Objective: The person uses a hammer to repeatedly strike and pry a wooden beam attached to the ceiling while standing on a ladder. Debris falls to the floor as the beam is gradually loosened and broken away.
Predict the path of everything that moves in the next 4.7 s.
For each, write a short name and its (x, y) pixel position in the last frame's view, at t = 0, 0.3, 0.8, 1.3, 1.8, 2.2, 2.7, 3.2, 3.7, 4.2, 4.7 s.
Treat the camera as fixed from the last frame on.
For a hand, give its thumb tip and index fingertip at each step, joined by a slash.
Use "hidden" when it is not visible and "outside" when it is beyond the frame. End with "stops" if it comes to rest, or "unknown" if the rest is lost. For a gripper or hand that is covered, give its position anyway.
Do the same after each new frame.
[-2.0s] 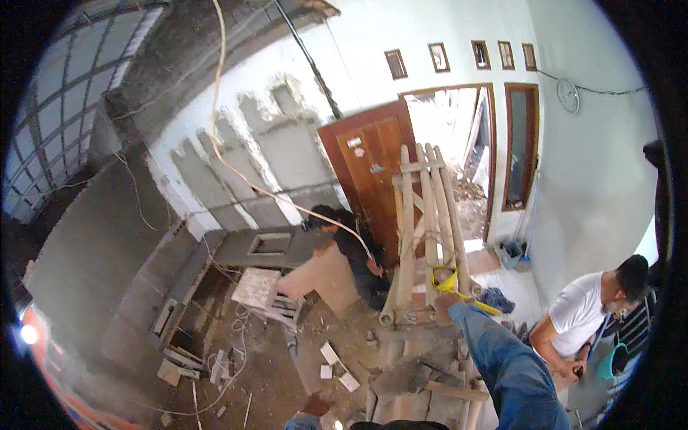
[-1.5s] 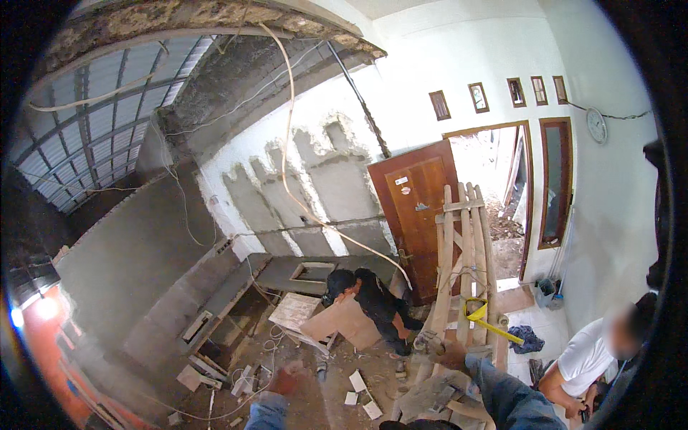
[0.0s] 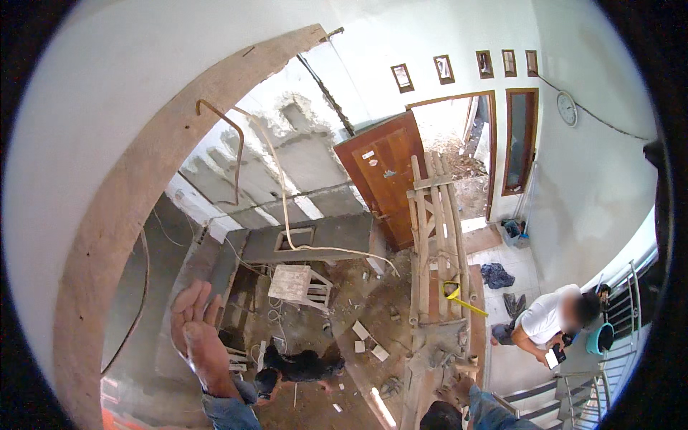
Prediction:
claw hammer with wooden handle: hidden (460, 375) (474, 377) (489, 372) (505, 366) (506, 362) (521, 362) (537, 333) (526, 303) (447, 224) (393, 186)
left hand: (180, 322)/(185, 288) (132, 321)/(139, 295) (101, 315)/(106, 270) (96, 291)/(100, 245) (97, 288)/(101, 245) (100, 282)/(104, 244) (94, 274)/(106, 233) (99, 291)/(96, 239) (112, 287)/(119, 259) (422, 209)/(416, 211) (422, 205)/(418, 208)
right hand: (437, 381)/(444, 383) (444, 387)/(450, 390) (471, 387)/(476, 390) (483, 383)/(488, 380) (500, 375)/(507, 376) (500, 369)/(508, 370) (516, 370)/(519, 371) (533, 339)/(535, 337) (522, 311)/(525, 311) (450, 229)/(458, 232) (392, 188)/(400, 190)

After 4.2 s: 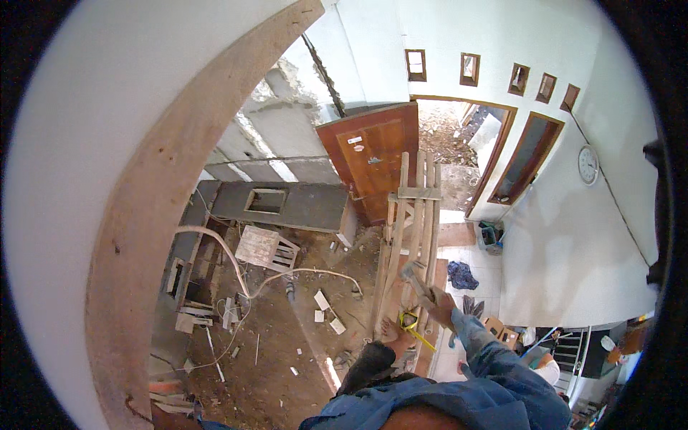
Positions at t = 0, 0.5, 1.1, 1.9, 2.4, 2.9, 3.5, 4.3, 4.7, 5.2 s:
claw hammer with wooden handle: (419, 286) (372, 231) (356, 247) (251, 225) (245, 208) (277, 155) (228, 166) (243, 176) (239, 164) (232, 157)
left hand: (391, 320)/(387, 298) (394, 299)/(391, 284) (306, 293)/(300, 280) (227, 389)/(222, 383) (171, 277)/(84, 237) (119, 272)/(75, 223) (112, 286)/(71, 232) (115, 281)/(73, 234) stops
right hand: (419, 300)/(427, 298) (370, 242)/(378, 240) (362, 262)/(365, 258) (265, 235)/(265, 248) (260, 221)/(247, 240) (268, 181)/(244, 185) (247, 193)/(230, 189) (239, 208)/(231, 211) (233, 199)/(228, 201) (231, 189)/(230, 194)

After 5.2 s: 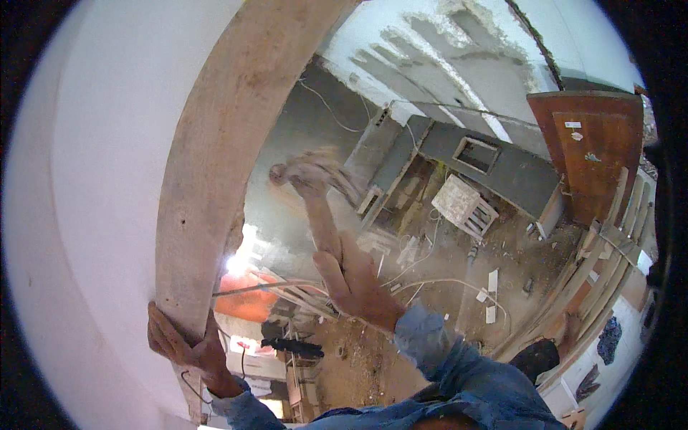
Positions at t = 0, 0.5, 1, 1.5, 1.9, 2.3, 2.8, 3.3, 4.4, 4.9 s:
claw hammer with wooden handle: (320, 217) (307, 194) (315, 225) (305, 247) (338, 257) (334, 280) (329, 258) (299, 249) (336, 270) (298, 275)
left hand: (199, 307)/(152, 305) (197, 308)/(149, 307) (194, 310)/(146, 307) (198, 310)/(152, 307) (205, 309)/(154, 308) (206, 308)/(156, 307) (205, 306)/(156, 304) (201, 307)/(153, 304) (205, 306)/(156, 304) (215, 314)/(165, 304)
right hand: (313, 258)/(324, 253) (304, 237)/(316, 228) (305, 269)/(311, 259) (309, 286)/(313, 275) (316, 296)/(321, 273) (316, 301)/(306, 278) (315, 291)/(314, 279) (303, 286)/(311, 272) (314, 307)/(309, 301) (308, 310)/(308, 289)

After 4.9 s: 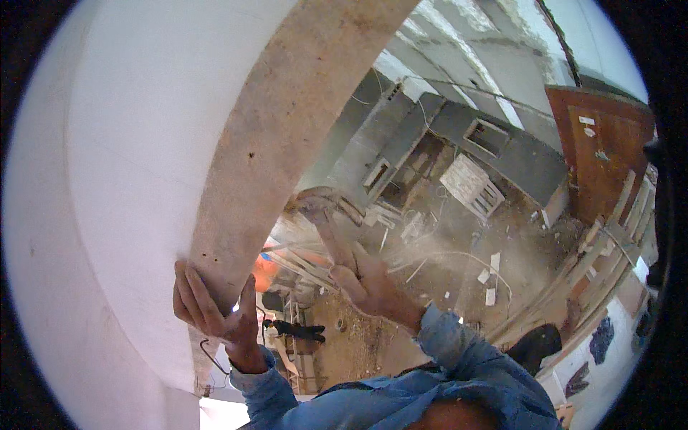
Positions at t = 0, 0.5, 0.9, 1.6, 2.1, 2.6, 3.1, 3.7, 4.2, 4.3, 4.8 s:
claw hammer with wooden handle: (331, 234) (364, 242) (307, 260) (324, 227) (322, 229) (344, 234) (295, 273) (287, 273) (356, 218) (382, 200) (326, 213)
left hand: (242, 275)/(189, 265) (225, 285)/(189, 264) (219, 283)/(181, 265) (218, 283)/(180, 266) (213, 288)/(177, 269) (214, 290)/(172, 270) (214, 297)/(175, 274) (206, 294)/(172, 274) (203, 294)/(169, 276) (204, 296)/(170, 276) (207, 296)/(174, 274)
right hand: (342, 270)/(340, 249) (336, 283)/(336, 273) (319, 290)/(324, 279) (328, 262)/(325, 270) (329, 270)/(324, 278) (335, 272)/(327, 277) (315, 304)/(317, 304) (304, 305)/(309, 308) (353, 257)/(343, 265) (361, 239)/(347, 249) (343, 241)/(344, 254)

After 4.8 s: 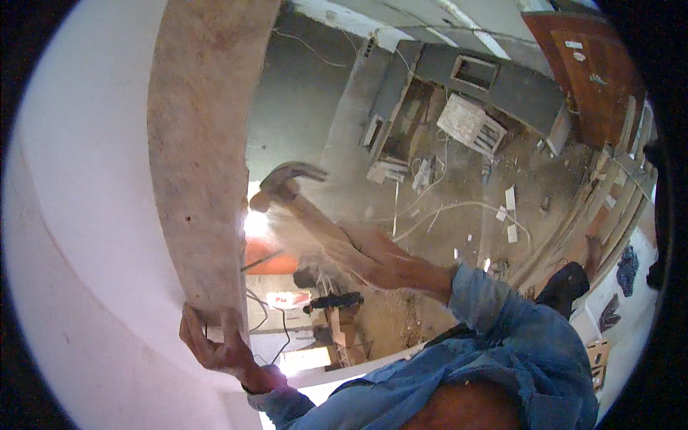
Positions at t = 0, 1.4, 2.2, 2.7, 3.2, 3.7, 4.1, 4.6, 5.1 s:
claw hammer with wooden handle: (306, 215) (351, 161) (326, 150) (316, 156) (301, 228) (301, 235) (302, 239) (320, 219) (303, 231)
left hand: (224, 316)/(189, 306) (214, 317)/(189, 310) (215, 321)/(188, 312) (214, 325)/(188, 317) stops
right hand: (329, 240)/(336, 249) (339, 215)/(330, 229) (328, 198)/(317, 214) (324, 196)/(320, 212) (324, 263)/(330, 266) (328, 263)/(333, 263) (319, 265)/(328, 266) (323, 259)/(322, 263) (316, 263)/(320, 269)

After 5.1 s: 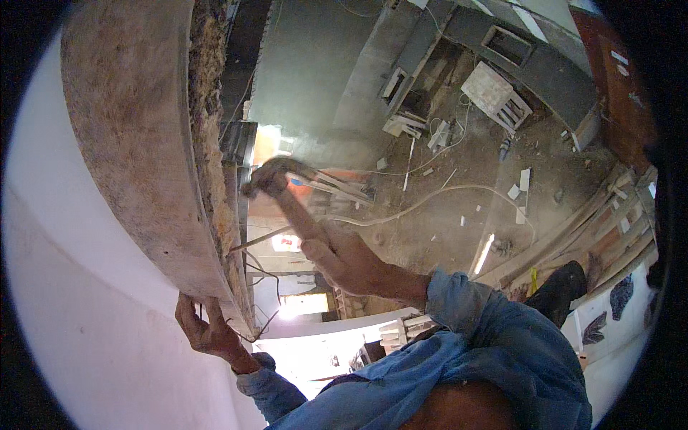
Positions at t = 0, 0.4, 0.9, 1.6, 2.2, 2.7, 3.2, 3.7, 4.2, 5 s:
claw hammer with wooden handle: (295, 211) (300, 198) (291, 229) (281, 245) (285, 246) (308, 230) (290, 229) (273, 237) (293, 225) (290, 203)
right hand: (303, 248)/(310, 248) (300, 240)/(301, 246) (300, 268)/(308, 265) (305, 275)/(307, 261) (301, 284)/(309, 269) (303, 271)/(305, 259) (297, 263)/(305, 260) (289, 267)/(297, 263) (298, 261)/(297, 264) (290, 245)/(283, 247)

